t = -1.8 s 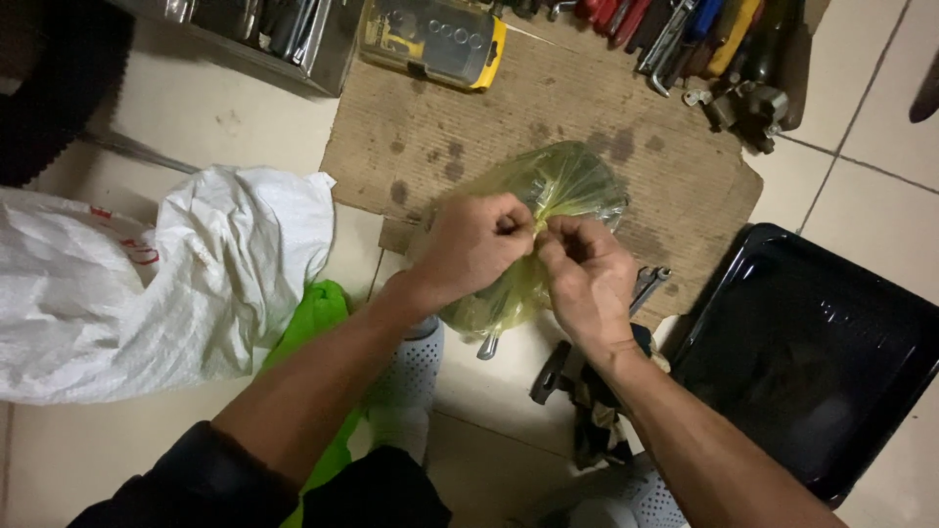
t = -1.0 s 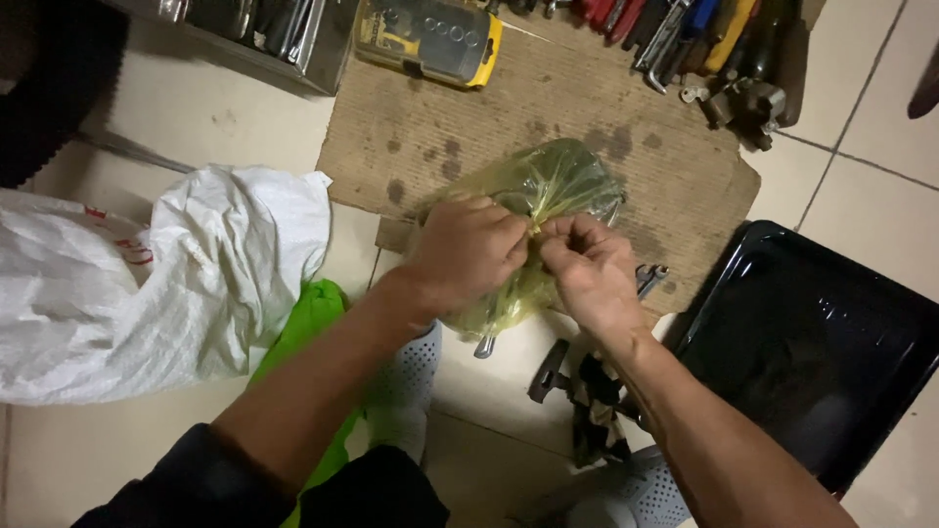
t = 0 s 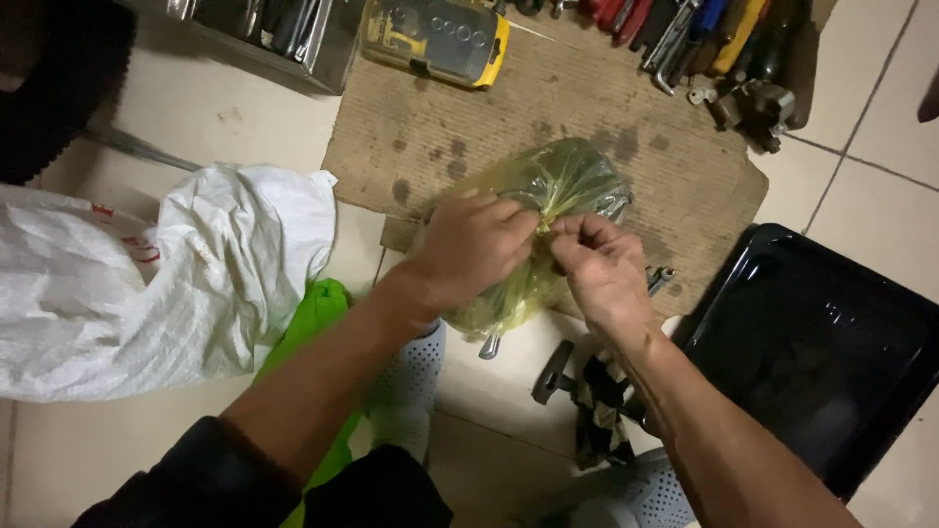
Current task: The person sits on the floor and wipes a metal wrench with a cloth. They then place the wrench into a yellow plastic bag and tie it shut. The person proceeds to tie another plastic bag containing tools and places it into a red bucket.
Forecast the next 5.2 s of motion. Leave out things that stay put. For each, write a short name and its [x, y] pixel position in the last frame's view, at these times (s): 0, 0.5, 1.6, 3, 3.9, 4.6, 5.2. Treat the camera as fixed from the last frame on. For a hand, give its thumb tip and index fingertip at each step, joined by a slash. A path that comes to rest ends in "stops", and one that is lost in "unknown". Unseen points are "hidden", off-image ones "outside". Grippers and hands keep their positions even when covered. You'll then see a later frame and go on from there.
left hand: [532, 232]/[525, 228] [529, 216]/[522, 225] [527, 214]/[520, 219] [542, 235]/[529, 222] [545, 233]/[535, 227] [539, 224]/[517, 228] [527, 207]/[508, 225]
right hand: [550, 237]/[543, 234] [548, 238]/[547, 233] [548, 229]/[545, 224] [554, 230]/[552, 223] [558, 236]/[563, 231] [554, 229]/[551, 227] [554, 230]/[561, 218]

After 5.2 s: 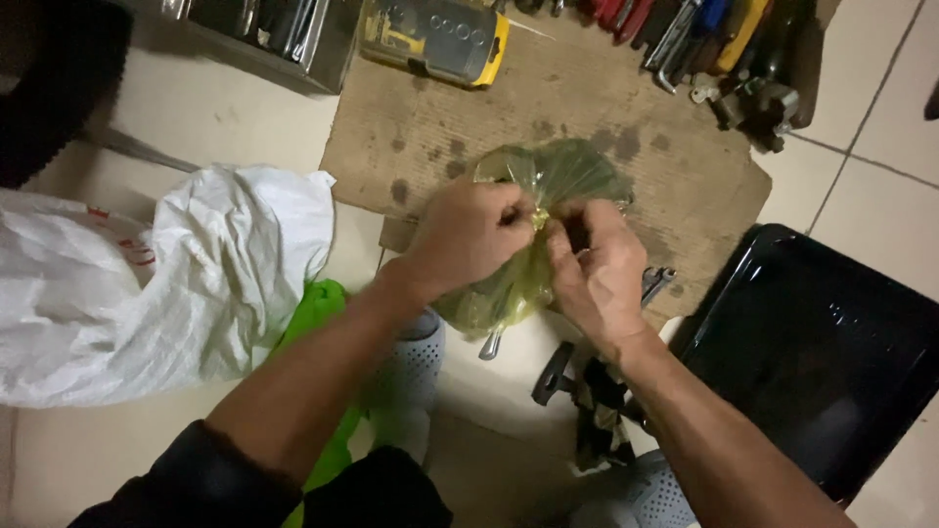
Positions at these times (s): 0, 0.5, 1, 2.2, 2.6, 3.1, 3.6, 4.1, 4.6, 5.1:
silver brake lever with black master cylinder: [491, 343] [491, 343] [491, 343] [491, 343] [491, 343] [491, 343] [491, 343] [507, 318] [521, 297] [532, 279]
left hand: [525, 208]/[506, 226] [532, 215]/[528, 215] [527, 214]/[531, 205] [534, 223]/[524, 218] [538, 224]/[519, 228] [532, 217]/[517, 190] [514, 284]/[479, 311] [501, 339]/[480, 338] [480, 353]/[487, 321] [471, 359]/[462, 370]
right hand: [553, 231]/[560, 219] [552, 233]/[545, 227] [555, 233]/[545, 224] [552, 226]/[542, 219] [553, 231]/[545, 223] [552, 236]/[541, 230] [540, 238]/[558, 212] [498, 292]/[512, 271] [526, 314]/[527, 321] [520, 303]/[526, 308]

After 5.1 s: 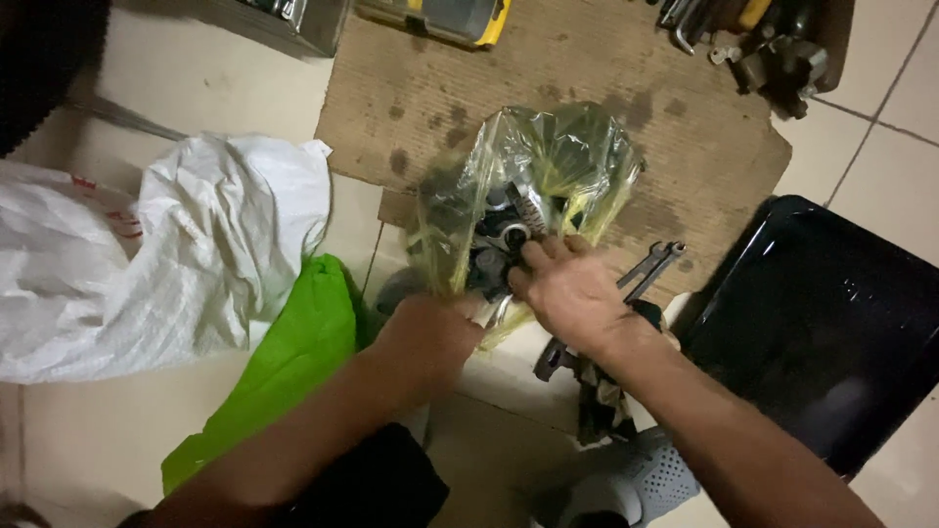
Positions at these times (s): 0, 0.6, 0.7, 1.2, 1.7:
yellow plastic bag of metal parts: [522, 205] [513, 202] [524, 181] stops
silver brake lever with black master cylinder: [537, 255] [586, 175] [669, 143] [593, 243] [554, 250]
left hand: [473, 336]/[464, 348] [480, 358]/[495, 319] [498, 338]/[502, 301] [573, 216]/[586, 246] [560, 244]/[554, 235]
right hand: [525, 279]/[530, 285] [605, 188]/[585, 190] [705, 126]/[681, 142] [594, 298]/[583, 274] [580, 357]/[553, 344]

